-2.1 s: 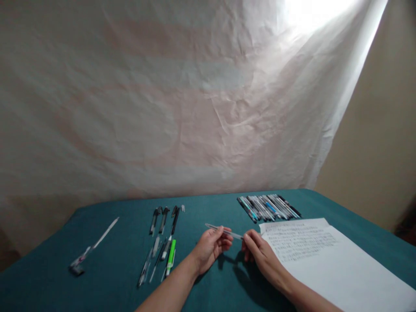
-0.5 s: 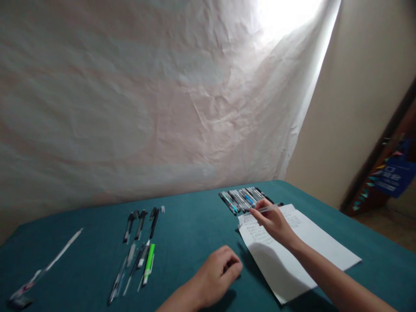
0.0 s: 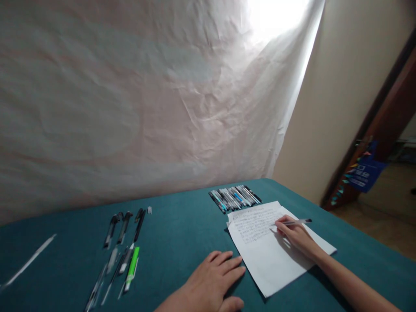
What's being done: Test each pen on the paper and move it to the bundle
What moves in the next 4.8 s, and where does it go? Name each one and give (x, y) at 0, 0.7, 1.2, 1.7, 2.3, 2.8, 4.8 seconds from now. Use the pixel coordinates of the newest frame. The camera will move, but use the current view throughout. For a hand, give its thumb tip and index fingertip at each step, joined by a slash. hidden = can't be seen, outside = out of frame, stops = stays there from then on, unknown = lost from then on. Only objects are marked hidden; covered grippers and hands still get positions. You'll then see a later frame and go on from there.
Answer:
clear pen with black end: (291, 223) (293, 223) (293, 224) (293, 224) (293, 224) (293, 224) (216, 228)
right hand: (276, 223)/(278, 228) (279, 225)/(283, 231) (279, 225)/(283, 231) (280, 225)/(283, 230) (280, 225)/(283, 231) (280, 225)/(284, 231) (210, 228)/(206, 232)

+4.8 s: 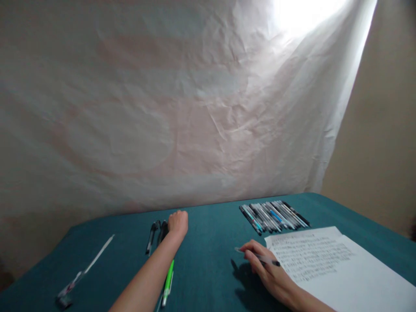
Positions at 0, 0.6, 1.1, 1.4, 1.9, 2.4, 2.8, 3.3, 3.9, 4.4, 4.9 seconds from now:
clear pen with black end: (257, 257) (257, 270) (251, 268) (250, 268) (251, 277) (246, 274) (232, 245) (237, 220) (245, 227) stops
small clear pen cap: hidden (225, 237) (229, 242) (231, 244) (233, 246) (231, 245) (219, 234) (235, 211) (239, 212) stops
right hand: (248, 253)/(243, 256) (250, 267)/(246, 268) (249, 267)/(244, 266) (247, 269)/(238, 263) (248, 271)/(235, 265) (243, 270)/(231, 263) (245, 250)/(242, 246) (249, 222)/(249, 226) (239, 245)/(241, 247) (238, 278)/(242, 287) (238, 279)/(243, 288)

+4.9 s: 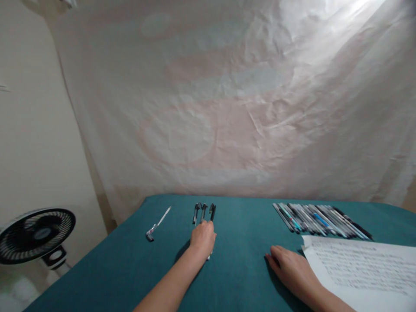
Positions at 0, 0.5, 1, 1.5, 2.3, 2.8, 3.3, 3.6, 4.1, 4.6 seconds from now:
green and white pen barrel: hidden hidden hidden hidden (246, 252) (243, 249) (239, 228) (241, 226) (247, 235) (246, 233)
gray pen grip with white tip: hidden hidden hidden (250, 239) (253, 229) (253, 233) (254, 229) stops
thin ink refill: (206, 254) (206, 254) (206, 254) (206, 254) (206, 254) (206, 254) (206, 254) (206, 254) (237, 238) (270, 221)
left hand: (215, 235)/(214, 231) (218, 240)/(216, 236) (220, 240)/(227, 238) (248, 248)/(252, 248) (256, 235)/(259, 230) (254, 233)/(254, 227) (247, 223)/(244, 216) (246, 228)/(243, 211) (248, 241)/(254, 226) (248, 233)/(254, 217)
right hand: (270, 256)/(275, 264) (270, 255)/(275, 264) (270, 254)/(275, 263) (270, 252)/(274, 261) outside unknown

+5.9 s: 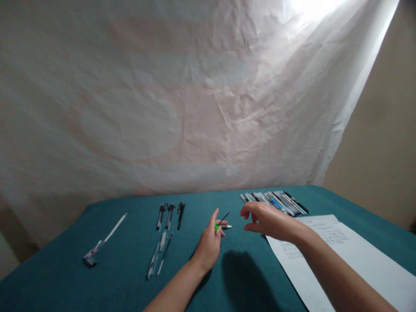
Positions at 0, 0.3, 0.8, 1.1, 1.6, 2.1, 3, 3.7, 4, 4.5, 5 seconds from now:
green and white pen barrel: (216, 229) (215, 228) (215, 228) (220, 230) (222, 231) (222, 232) (224, 236) (215, 229) (210, 225) (213, 227) (220, 231)
gray pen grip with white tip: (225, 227) (225, 227) (225, 227) (225, 227) (225, 227) (225, 227) (225, 227) (225, 227) (222, 230) (241, 201) (234, 205)
thin ink refill: (223, 219) (222, 216) (222, 215) (227, 218) (229, 219) (229, 219) (228, 223) (218, 214) (209, 211) (216, 212) (225, 218)
tiny metal spring: (238, 247) hidden hidden hidden (235, 198) (234, 204) (231, 215) (219, 208) (208, 205) (218, 206) hidden
left hand: (222, 227)/(219, 210) (221, 224)/(217, 209) (221, 223)/(223, 221) (227, 227)/(229, 227) (229, 229)/(231, 229) (230, 229)/(232, 229) (232, 233)/(234, 230) (222, 225)/(221, 218) (215, 221)/(213, 212) (219, 224)/(219, 222) (225, 229)/(226, 227)
right hand: (247, 229)/(241, 219) (240, 261)/(232, 254) (236, 221)/(231, 220) (241, 198)/(237, 197) (239, 200)/(236, 199) (237, 203)/(233, 202) (235, 212)/(237, 217) (236, 210)/(235, 215) (228, 232)/(226, 231) (245, 198)/(243, 196) (244, 201)/(239, 199)

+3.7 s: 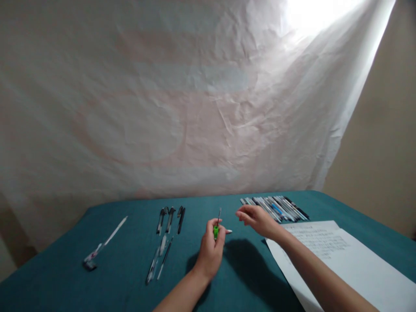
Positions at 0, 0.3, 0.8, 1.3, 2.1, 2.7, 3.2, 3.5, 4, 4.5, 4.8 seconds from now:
green and white pen barrel: (216, 233) (211, 229) (214, 230) (221, 235) (222, 236) (224, 238) (222, 238) (222, 236) (225, 238) (226, 237) (221, 235)
gray pen grip with white tip: (226, 231) (223, 233) (241, 204) (236, 207) (233, 214) (223, 226) (225, 226) (224, 227) (229, 231) (230, 232) (223, 225)
thin ink refill: (219, 218) (210, 214) (217, 216) (226, 222) (230, 226) hidden hidden hidden hidden hidden hidden
tiny metal spring: (220, 211) (209, 208) (219, 210) hidden hidden hidden hidden hidden hidden hidden hidden
left hand: (223, 229)/(222, 222) (216, 225)/(214, 216) (220, 228)/(220, 226) (226, 233)/(227, 231) (227, 235)/(228, 232) (229, 237)/(230, 231) (229, 236)/(229, 229) (227, 234)/(229, 235) (229, 239)/(231, 241) (229, 239)/(233, 230) (228, 232)/(233, 235)
right hand: (237, 214)/(236, 219) (229, 236)/(226, 235) (246, 202)/(244, 200) (244, 205)/(240, 203) (245, 208)/(242, 208) (233, 221)/(231, 221) (232, 220)/(232, 222) (232, 222)/(233, 224) (236, 225)/(242, 233) (232, 220)/(247, 244) (233, 222)/(227, 221)

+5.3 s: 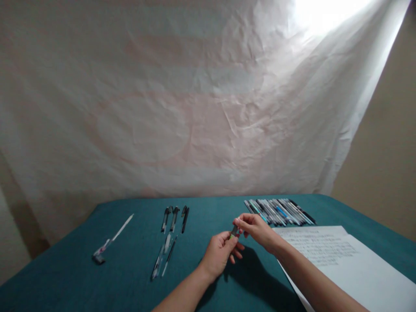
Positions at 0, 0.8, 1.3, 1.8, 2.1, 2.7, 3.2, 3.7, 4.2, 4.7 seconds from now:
green and white pen barrel: (229, 238) (230, 260) (228, 257) (229, 243) (230, 242) (231, 258) (230, 254) (236, 242) (249, 244) (370, 236)
gray pen grip with white tip: (235, 230) (238, 233) (235, 230) (233, 226) (234, 228) (236, 231) (235, 231) (242, 219) (252, 222) (344, 240)
left hand: (239, 236)/(243, 239) (241, 238)/(244, 240) (241, 237)/(241, 238) (238, 235)/(238, 236) (239, 235)/(239, 234) (241, 237)/(245, 238) (243, 239)/(243, 238) (237, 231)/(248, 239) (250, 241)/(255, 247) (297, 286)/(299, 273)
right hand: (235, 220)/(236, 228) (235, 221)/(240, 231) (236, 220)/(233, 229) (234, 221)/(231, 227) (236, 220)/(230, 226) (236, 220)/(234, 228) (233, 222)/(235, 233) (241, 211)/(242, 221) (256, 233)/(244, 224) (339, 236)/(339, 243)

